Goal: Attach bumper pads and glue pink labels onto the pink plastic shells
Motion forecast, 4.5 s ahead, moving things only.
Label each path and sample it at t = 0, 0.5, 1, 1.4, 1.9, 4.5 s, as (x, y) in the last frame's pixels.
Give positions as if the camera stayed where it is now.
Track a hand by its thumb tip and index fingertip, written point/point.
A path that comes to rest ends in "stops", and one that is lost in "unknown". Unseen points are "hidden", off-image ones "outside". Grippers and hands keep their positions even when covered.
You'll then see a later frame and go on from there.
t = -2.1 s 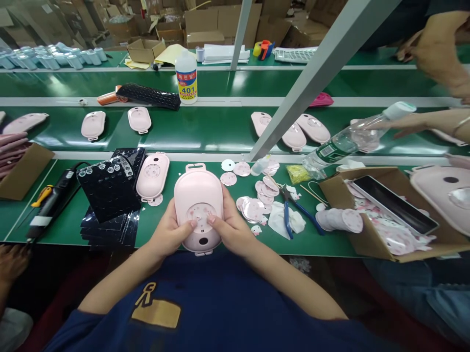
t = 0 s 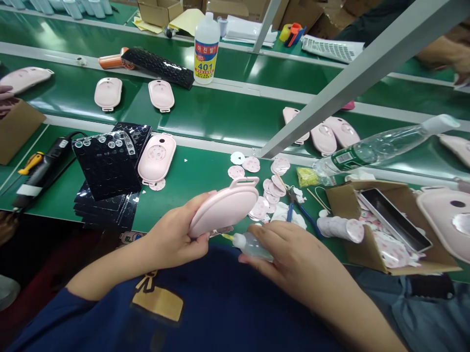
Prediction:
pink plastic shell: (224, 208) (226, 212) (229, 217) (229, 217) (230, 217) (201, 210)
small clear glue bottle with yellow nozzle: (253, 245) (257, 251) (258, 255) (257, 257) (255, 257) (228, 177)
left hand: (201, 231)/(215, 192) (202, 235)/(218, 196) (204, 239)/(221, 201) (204, 240)/(219, 201) (205, 241)/(224, 202) (206, 207)/(196, 189)
right hand: (239, 253)/(249, 238) (243, 258)/(253, 241) (244, 260)/(253, 244) (245, 266)/(255, 250) (242, 267)/(253, 252) (394, 197)/(378, 197)

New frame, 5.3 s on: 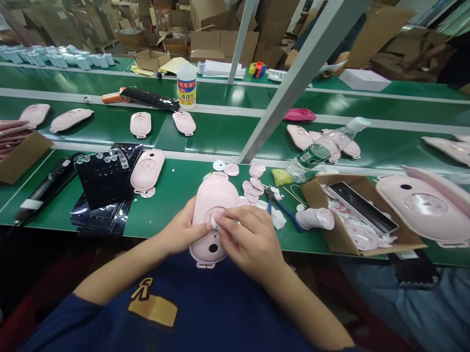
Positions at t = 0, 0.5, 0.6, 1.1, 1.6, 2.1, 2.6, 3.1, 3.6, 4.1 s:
pink plastic shell: (214, 217) (212, 217) (211, 217) (210, 212) (211, 210) (207, 207) (180, 182) (200, 189) (200, 188) (187, 181)
small white decorative piece: (215, 221) (213, 218) (212, 218) (211, 221) (209, 220) (203, 216) (176, 183) (200, 196) (199, 196) (185, 183)
left hand: (215, 222)/(210, 196) (212, 222)/(208, 195) (211, 222)/(207, 196) (205, 225)/(200, 193) (204, 224)/(199, 193) (210, 219)/(204, 198) (186, 184)/(176, 173) (204, 196)/(193, 180) (206, 198)/(193, 182) (191, 181)/(180, 173)
right hand: (223, 225)/(213, 222) (222, 224)/(213, 218) (222, 224)/(216, 213) (218, 224)/(231, 186) (216, 225)/(235, 188) (209, 223)/(229, 187) (216, 217)/(223, 191) (208, 201)/(217, 173) (208, 200)/(214, 176) (213, 211)/(215, 188)

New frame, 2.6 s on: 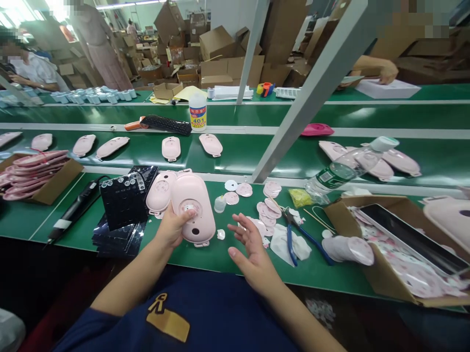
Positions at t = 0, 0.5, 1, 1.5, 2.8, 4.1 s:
pink plastic shell: (192, 207) (212, 215) (212, 213) (200, 206) (186, 142) (221, 154)
pink plastic shell: (171, 148) (171, 148) (171, 148) (171, 148) (171, 148) (181, 203)
small white decorative piece: (189, 208) (212, 222) (211, 223) (197, 207) hidden hidden
left hand: (198, 210)/(189, 197) (216, 225)/(205, 205) (218, 226)/(205, 206) (203, 207)/(193, 197) (189, 135)/(186, 135) (185, 207)/(186, 192)
right hand: (230, 246)/(236, 217) (220, 229)/(229, 198) (221, 227)/(226, 201) (226, 239)/(227, 213) (232, 246)/(227, 238) (217, 154)/(222, 153)

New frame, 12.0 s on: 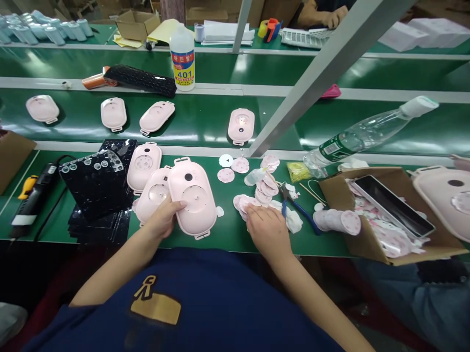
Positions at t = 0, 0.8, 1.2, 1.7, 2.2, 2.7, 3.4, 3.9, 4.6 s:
pink plastic shell: (192, 198) (191, 203) (191, 205) (192, 209) (178, 193) (191, 201) (234, 207) (235, 209) (217, 209)
pink plastic shell: (157, 116) (157, 116) (157, 116) (157, 116) (157, 116) (157, 116) (171, 112) (189, 118) (194, 192)
round pink patterned label: (250, 205) (197, 208) (197, 209) (197, 210) (183, 197) (207, 193) (235, 207) (235, 213) (216, 214)
left hand: (188, 201)/(188, 180) (190, 216)/(191, 185) (189, 216)/(189, 185) (187, 217)/(190, 186) (172, 209)/(168, 176) (191, 244)/(199, 210) (179, 128)/(176, 125) (189, 113)/(185, 114) (193, 189)/(189, 176)
right hand: (249, 215)/(243, 210) (194, 234)/(194, 212) (200, 242)/(194, 215) (202, 250)/(193, 216) (218, 228)/(229, 193) (221, 206)/(205, 199) (245, 198)/(243, 185) (249, 201)/(247, 187) (234, 207)/(225, 191)

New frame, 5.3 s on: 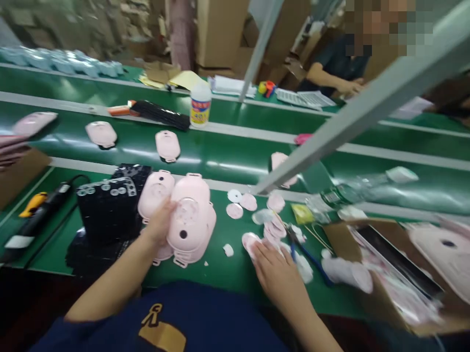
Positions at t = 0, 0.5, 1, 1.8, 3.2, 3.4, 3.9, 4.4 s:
pink plastic shell: (191, 218) (183, 200) (175, 204) (175, 196) (176, 194) (176, 194) (172, 192) (175, 195)
round pink patterned label: (187, 210) (181, 195) (171, 203) (171, 196) (174, 194) (174, 194) (170, 192) (173, 194)
round pink label with cutout: hidden hidden hidden hidden (253, 247) (252, 247) (236, 256) (218, 218)
left hand: (179, 198)/(181, 194) (172, 193)/(176, 184) (159, 200)/(163, 182) (161, 194)/(162, 182) (165, 195)/(164, 182) stops
right hand: (256, 259)/(246, 246) (256, 255)/(244, 251) (164, 141)/(166, 135) (182, 144)/(185, 123) (253, 259)/(249, 253) (253, 261)/(248, 253) (243, 252)/(235, 249) (219, 213)/(218, 217)

